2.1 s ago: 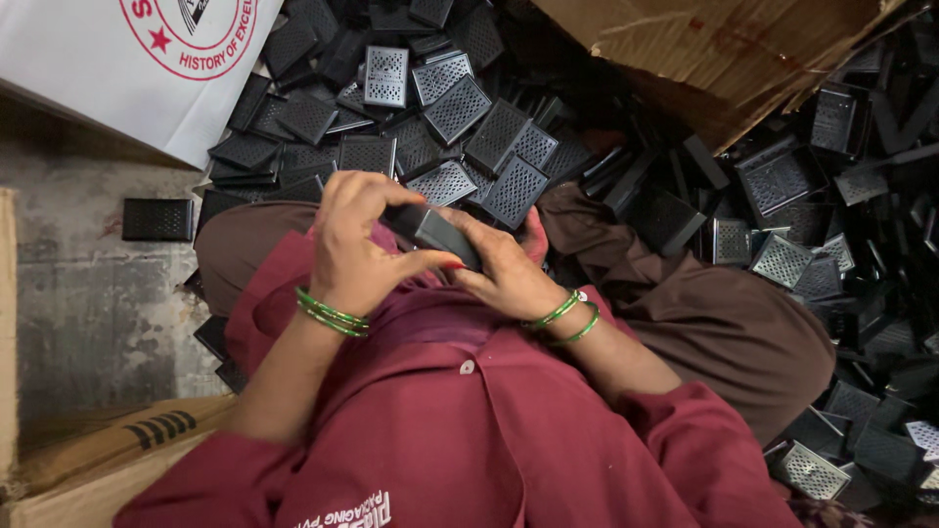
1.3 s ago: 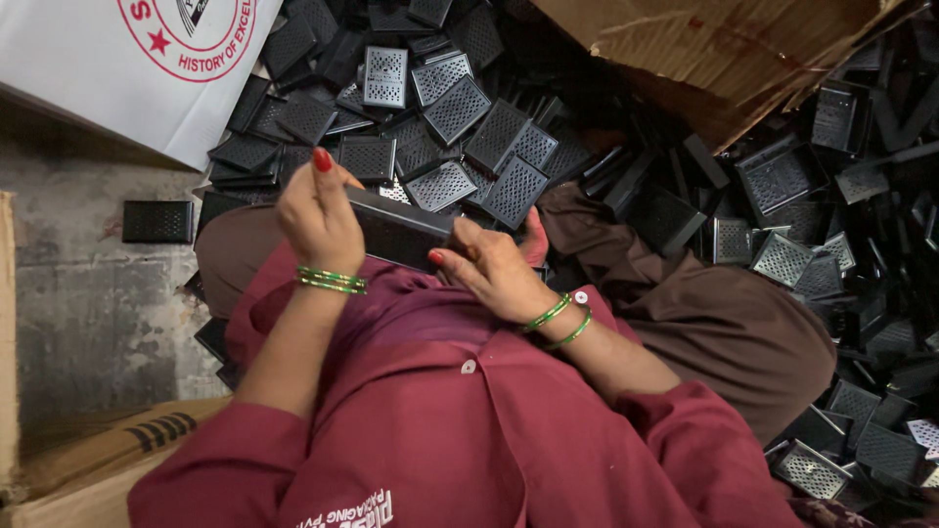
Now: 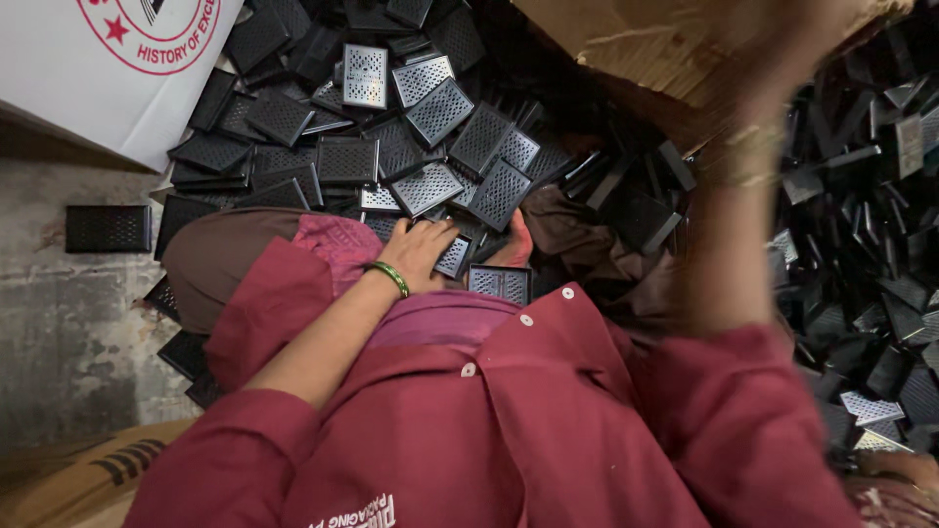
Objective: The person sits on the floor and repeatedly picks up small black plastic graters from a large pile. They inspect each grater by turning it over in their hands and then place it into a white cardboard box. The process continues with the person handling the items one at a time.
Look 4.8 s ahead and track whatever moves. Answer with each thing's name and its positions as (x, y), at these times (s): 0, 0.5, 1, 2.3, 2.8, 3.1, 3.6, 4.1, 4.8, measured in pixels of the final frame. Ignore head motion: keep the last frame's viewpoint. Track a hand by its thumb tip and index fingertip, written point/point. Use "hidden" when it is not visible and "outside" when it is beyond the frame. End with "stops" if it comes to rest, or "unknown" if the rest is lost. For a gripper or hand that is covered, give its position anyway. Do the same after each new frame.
black plastic grater: (452, 255) (432, 223) (403, 201) (436, 216) (437, 228) (439, 230) (440, 211) (431, 222) (395, 210)
left hand: (439, 277)/(455, 230) (436, 242)/(425, 208) (402, 235)/(392, 208) (442, 247)/(431, 190) (437, 265)/(425, 193) (437, 264)/(425, 194) (422, 244)/(429, 204) (416, 244)/(418, 216) (356, 195)/(363, 201)
right hand: outside (498, 194)/(494, 186) (507, 200)/(517, 187) (451, 257)/(445, 182) (448, 267)/(436, 189) (448, 263)/(434, 193) (421, 258)/(442, 180) (453, 202)/(447, 198) (426, 237)/(416, 213)

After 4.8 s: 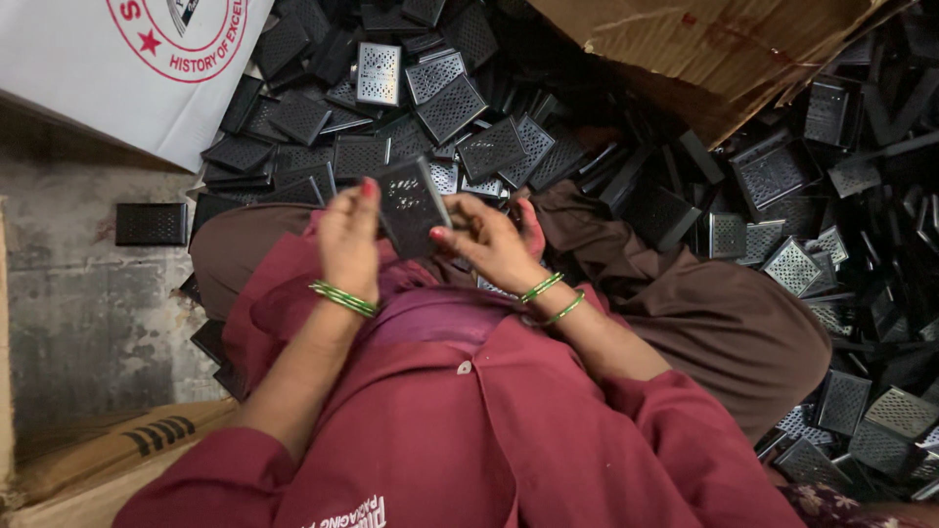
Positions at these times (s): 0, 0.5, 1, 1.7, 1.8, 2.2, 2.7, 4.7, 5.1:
black plastic grater: (411, 207) (592, 67) hidden hidden hidden hidden hidden hidden hidden
black plastic grater: (490, 150) (490, 150) (490, 150) (506, 146) (500, 147) (419, 209) (423, 197) hidden hidden
black plastic grater: hidden hidden (465, 240) (464, 220) (456, 208) hidden hidden hidden hidden
left hand: (373, 192)/(382, 198) (449, 212)/(431, 213) (482, 273)/(442, 234) (456, 238)/(449, 221) (432, 221)/(433, 209) (403, 196)/(408, 176) (431, 241)/(415, 183) (485, 265)/(475, 253) (483, 264)/(476, 247)
right hand: (439, 234)/(431, 209) (609, 95)/(635, 56) outside (522, 170)/(519, 133) (506, 178)/(513, 135) (432, 225)/(431, 180) (439, 228)/(438, 176) unknown

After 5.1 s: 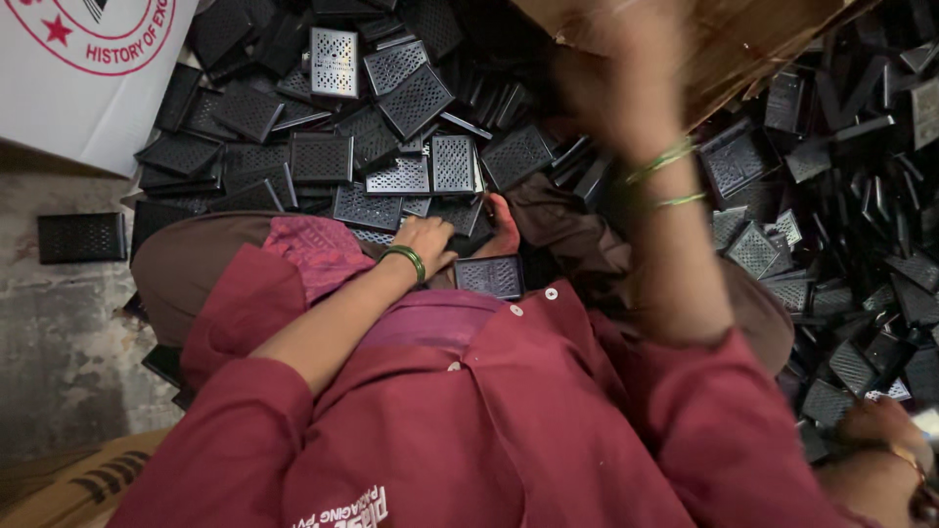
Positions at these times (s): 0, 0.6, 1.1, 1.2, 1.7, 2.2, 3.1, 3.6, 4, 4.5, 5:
black plastic grater: hidden (505, 152) (594, 157) (580, 154) (470, 203) (436, 244) (435, 239) (450, 224) (463, 238) (504, 135) hidden
black plastic grater: (489, 277) (489, 277) (492, 273) (490, 273) (448, 217) hidden hidden hidden hidden hidden hidden
left hand: (453, 256)/(445, 238) (430, 227)/(422, 204) (464, 297)/(477, 246) (459, 297)/(476, 246) (453, 244)/(439, 174) (438, 278)/(418, 206) (438, 273)/(418, 205) (439, 241)/(439, 219) (445, 248)/(444, 226) (440, 220)/(433, 200) (355, 183)/(353, 136)

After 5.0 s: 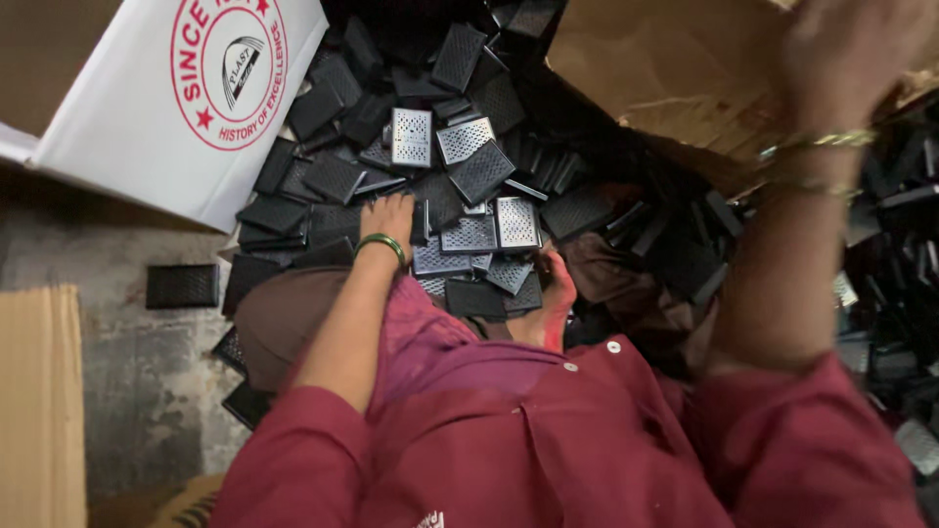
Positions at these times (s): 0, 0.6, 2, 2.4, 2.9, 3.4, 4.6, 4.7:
black plastic grater: (403, 220) (397, 208) (547, 305) (550, 319) (550, 299) (484, 294) hidden hidden
left hand: (406, 236)/(407, 194) (395, 209)/(400, 202) (539, 354)/(520, 270) (543, 364)/(530, 281) (548, 354)/(518, 264) (480, 271)/(456, 266) (487, 214)/(477, 172) (485, 221)/(475, 181)
right hand: outside (458, 214)/(467, 188) (550, 361)/(552, 279) (547, 376)/(556, 272) (577, 340)/(551, 260) (495, 324)/(494, 300) (860, 24)/outside (685, 103)/(690, 83)

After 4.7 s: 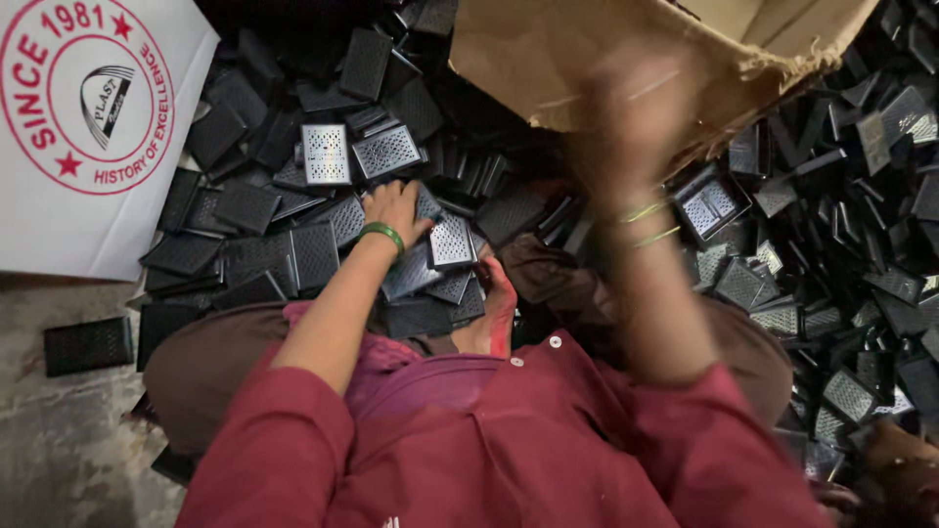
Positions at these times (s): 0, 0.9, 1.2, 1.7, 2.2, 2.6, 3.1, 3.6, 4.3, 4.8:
black plastic grater: (417, 202) (430, 252) (433, 292) (410, 303) (408, 327) (534, 126) hidden hidden hidden hidden
black plastic grater: hidden hidden hidden hidden hidden hidden (342, 150) (313, 246) (338, 238) (361, 248)
left hand: (428, 223)/(413, 183) (410, 284)/(401, 236) (424, 308)/(404, 244) (379, 279)/(389, 259) (367, 265)/(362, 285) (379, 182)/(361, 186) (369, 178)/(321, 134) (294, 279)/(313, 233) (288, 229)/(337, 215) (323, 242)/(362, 222)
right hand: (602, 90)/(603, 70) (466, 261)/(464, 225) (460, 330)/(453, 265) (444, 348)/(442, 285) (449, 331)/(441, 293) (588, 175)/(586, 150) (701, 25)/outside (403, 189)/(395, 150) (397, 251)/(383, 206) (381, 290)/(380, 222)

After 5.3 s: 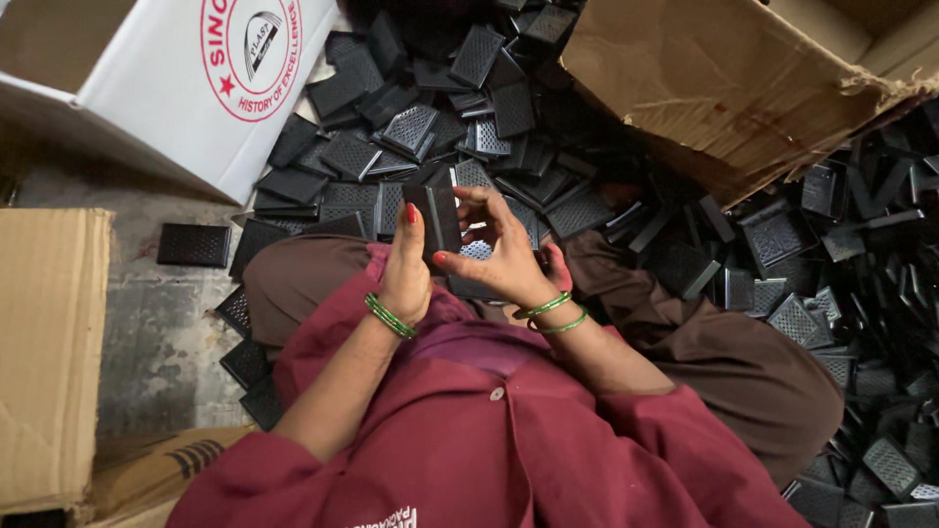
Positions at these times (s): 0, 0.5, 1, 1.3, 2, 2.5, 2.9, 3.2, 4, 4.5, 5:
black plastic grater: hidden hidden hidden hidden hidden hidden (444, 157) (454, 160) (492, 206) (487, 241) (490, 245)
black plastic grater: hidden hidden hidden hidden hidden hidden (520, 133) (513, 192) (506, 211) (506, 246) (507, 249)
left hand: (408, 210)/(443, 192) (405, 211)/(410, 211) (390, 205)/(395, 224) (401, 210)/(403, 231) (453, 200)/(435, 186) (417, 171)/(391, 144) (433, 171)/(420, 168) (439, 149)/(435, 152) (487, 224)/(483, 185) (478, 293)/(469, 218) (484, 310)/(475, 224)
right hand: (440, 261)/(456, 190) (454, 242)/(451, 210) (441, 260)/(442, 236) (452, 252)/(454, 228) (841, 57)/(853, 44) (527, 216)/(539, 194) (508, 163)/(524, 142) (516, 226)/(521, 201) (496, 254)/(517, 187) (502, 280)/(505, 192) (507, 298)/(509, 201)

